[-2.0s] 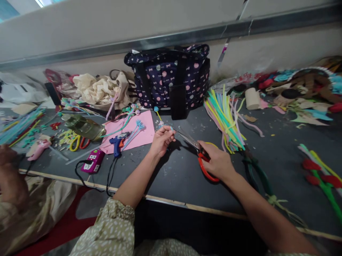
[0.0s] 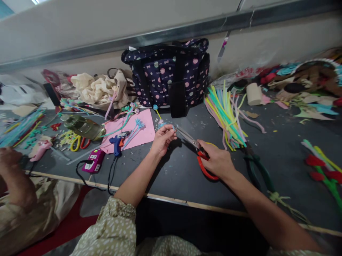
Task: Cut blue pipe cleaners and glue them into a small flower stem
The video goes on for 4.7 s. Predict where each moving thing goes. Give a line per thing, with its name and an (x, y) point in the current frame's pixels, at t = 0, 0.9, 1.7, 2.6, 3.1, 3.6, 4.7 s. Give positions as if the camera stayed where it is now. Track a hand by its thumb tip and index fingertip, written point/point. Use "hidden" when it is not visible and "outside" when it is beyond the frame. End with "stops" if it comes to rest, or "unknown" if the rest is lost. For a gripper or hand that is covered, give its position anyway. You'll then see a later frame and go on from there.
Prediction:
short blue pipe cleaner piece: (175, 128) (174, 129) (174, 129) (175, 129) (174, 130) (168, 129) hidden
left hand: (174, 130)/(172, 127) (175, 131)/(173, 128) (175, 132)/(172, 127) (176, 132)/(173, 128) (174, 131)/(172, 126) (169, 131)/(169, 126) (179, 153)/(188, 141)
right hand: (201, 154)/(197, 142) (199, 155)/(197, 142) (200, 155)/(197, 142) (199, 155)/(197, 144) (204, 150)/(201, 140) (203, 150)/(200, 140) (207, 151)/(203, 137)

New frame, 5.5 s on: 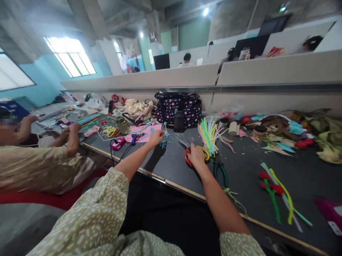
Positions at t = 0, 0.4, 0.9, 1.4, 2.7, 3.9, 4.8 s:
scissors with red and yellow handles: (188, 148) (188, 148) (188, 148) (184, 147) (179, 142) stops
right hand: (190, 151)/(192, 146) (188, 152)/(192, 148) (189, 146)/(194, 147) (187, 146)/(187, 145) (169, 143)/(169, 144) (165, 149)/(165, 146) (169, 162)/(171, 154)

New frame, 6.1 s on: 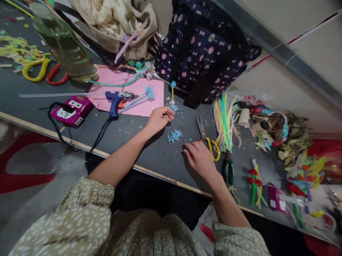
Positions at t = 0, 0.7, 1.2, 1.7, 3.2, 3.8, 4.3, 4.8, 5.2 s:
left hand: (165, 119)/(174, 116) (165, 118)/(173, 114) (159, 114)/(165, 109) (158, 112)/(164, 109) (139, 94)/(140, 90) (148, 103)/(147, 101) (156, 119)/(158, 117) (157, 119)/(159, 118) (156, 120)/(159, 120)
right hand: (186, 152)/(183, 147) (190, 136)/(183, 137) (187, 125)/(178, 124) (193, 124)/(187, 121) (151, 126)/(146, 120) (183, 117)/(181, 111) (182, 112)/(183, 104) (177, 100)/(175, 93) (171, 96)/(168, 93)

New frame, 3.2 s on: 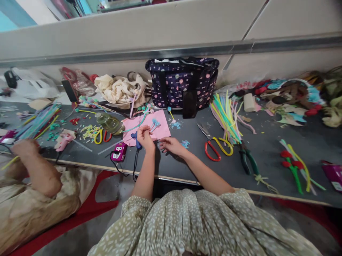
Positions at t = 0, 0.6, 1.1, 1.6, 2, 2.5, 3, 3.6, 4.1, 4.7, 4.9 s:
small blue flower with yellow stem: (170, 112) (170, 112) (170, 112) (170, 112) (170, 110) (182, 117) (193, 129) (197, 139) (197, 138) (208, 130) (213, 123)
left hand: (148, 130)/(148, 128) (154, 133)/(154, 131) (165, 139)/(166, 137) stops
right hand: (163, 145)/(159, 142) (185, 129)/(182, 126) (184, 125)/(182, 119) (176, 119)/(172, 115) (171, 118)/(168, 117) (184, 121)/(183, 119) (196, 134)/(195, 131) (201, 143)/(198, 139) (201, 143)/(198, 139) (210, 136)/(208, 131) (216, 128)/(213, 123)

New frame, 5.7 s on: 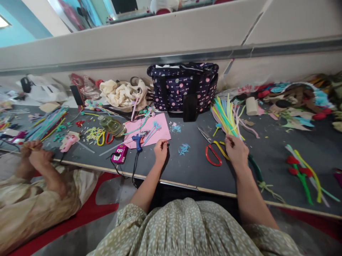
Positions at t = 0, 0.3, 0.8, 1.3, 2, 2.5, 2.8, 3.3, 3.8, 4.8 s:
long light blue pipe cleaner: hidden hidden hidden hidden hidden hidden hidden hidden (227, 105) (267, 55)
right hand: (227, 140)/(226, 136) (225, 140)/(223, 137) (249, 141)/(247, 140) (242, 134)/(238, 133) (231, 114)/(229, 112) (228, 112)/(226, 112) (226, 111)/(228, 112) (224, 109)/(227, 108) (223, 107)/(225, 106) (269, 53)/(262, 57)

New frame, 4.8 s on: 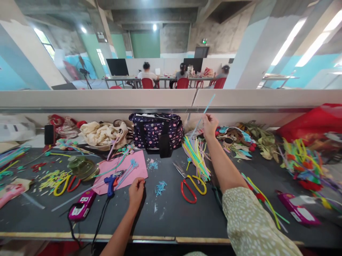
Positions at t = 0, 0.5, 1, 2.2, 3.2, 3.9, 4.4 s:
long light blue pipe cleaner: (204, 115) (233, 141) (175, 168) (160, 184) (161, 195) (161, 193) (165, 182)
left hand: (143, 181)/(144, 180) (143, 182)/(145, 180) (153, 164)/(153, 162) (154, 164)/(154, 167) (166, 172)/(166, 176) (169, 176)/(169, 180) (168, 177)/(168, 180)
right hand: (204, 115)/(202, 116) (238, 136)/(236, 139) (178, 150)/(180, 152) (155, 167)/(157, 172) (175, 169)/(173, 164) (176, 172)/(171, 169) (181, 165)/(178, 163)

